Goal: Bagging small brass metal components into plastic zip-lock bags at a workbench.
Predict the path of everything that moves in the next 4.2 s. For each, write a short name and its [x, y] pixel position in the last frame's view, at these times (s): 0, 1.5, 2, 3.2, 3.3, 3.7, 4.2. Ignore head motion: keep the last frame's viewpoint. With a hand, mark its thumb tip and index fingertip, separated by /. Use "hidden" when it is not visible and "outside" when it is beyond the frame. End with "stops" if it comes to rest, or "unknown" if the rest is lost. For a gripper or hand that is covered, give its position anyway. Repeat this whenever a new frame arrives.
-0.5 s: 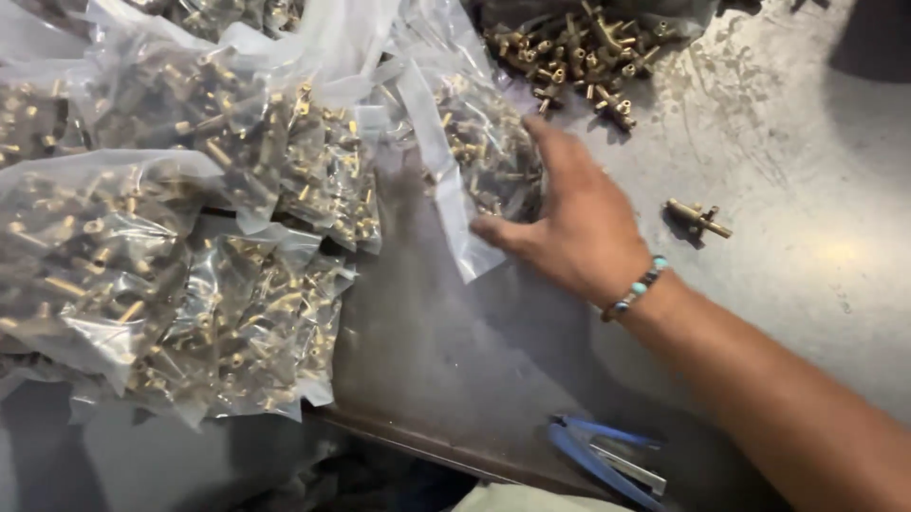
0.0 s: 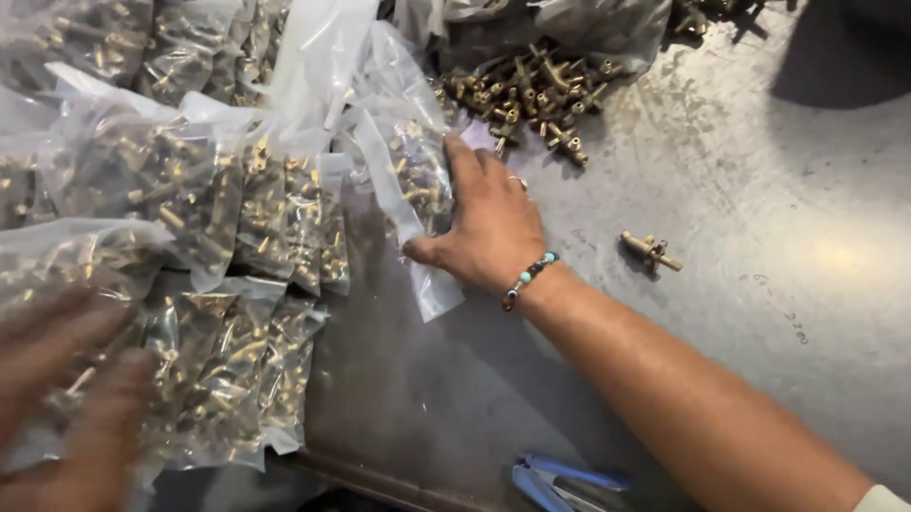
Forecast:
clear plastic bag of brass parts: [416, 192] [485, 325] [496, 380] [534, 351] [491, 323] [111, 131] [211, 117]
left hand: [118, 370]/[89, 296] [427, 351]/[416, 290] [485, 357]/[451, 291] [506, 339]/[455, 281] [437, 311]/[378, 253] outside [338, 370]/[338, 301]
right hand: [411, 248]/[457, 129] [594, 391]/[542, 300] [520, 376]/[527, 289] [598, 377]/[620, 334] [567, 368]/[587, 296] [208, 132]/[253, 36] [763, 340]/[753, 305]

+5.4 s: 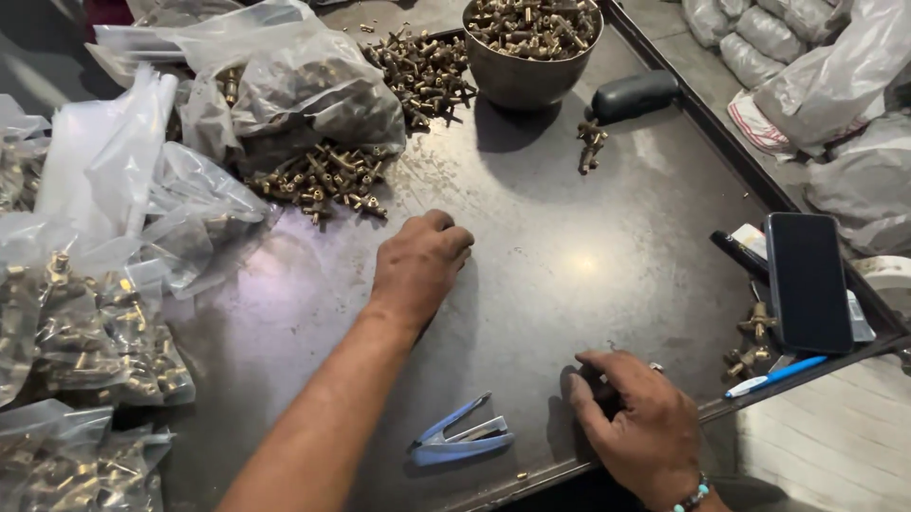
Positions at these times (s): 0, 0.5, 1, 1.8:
handful of brass fittings: [356, 188] [355, 170] [412, 232] [351, 260]
single brass valve fitting: [352, 279] [352, 279] [352, 279] [357, 261]
left hand: [467, 251]/[470, 245] [420, 184]/[382, 152] [424, 248]/[416, 215] [389, 269]/[381, 257]
right hand: [573, 380]/[585, 357] [565, 391]/[576, 360] [565, 404]/[566, 360] [430, 234]/[431, 232]

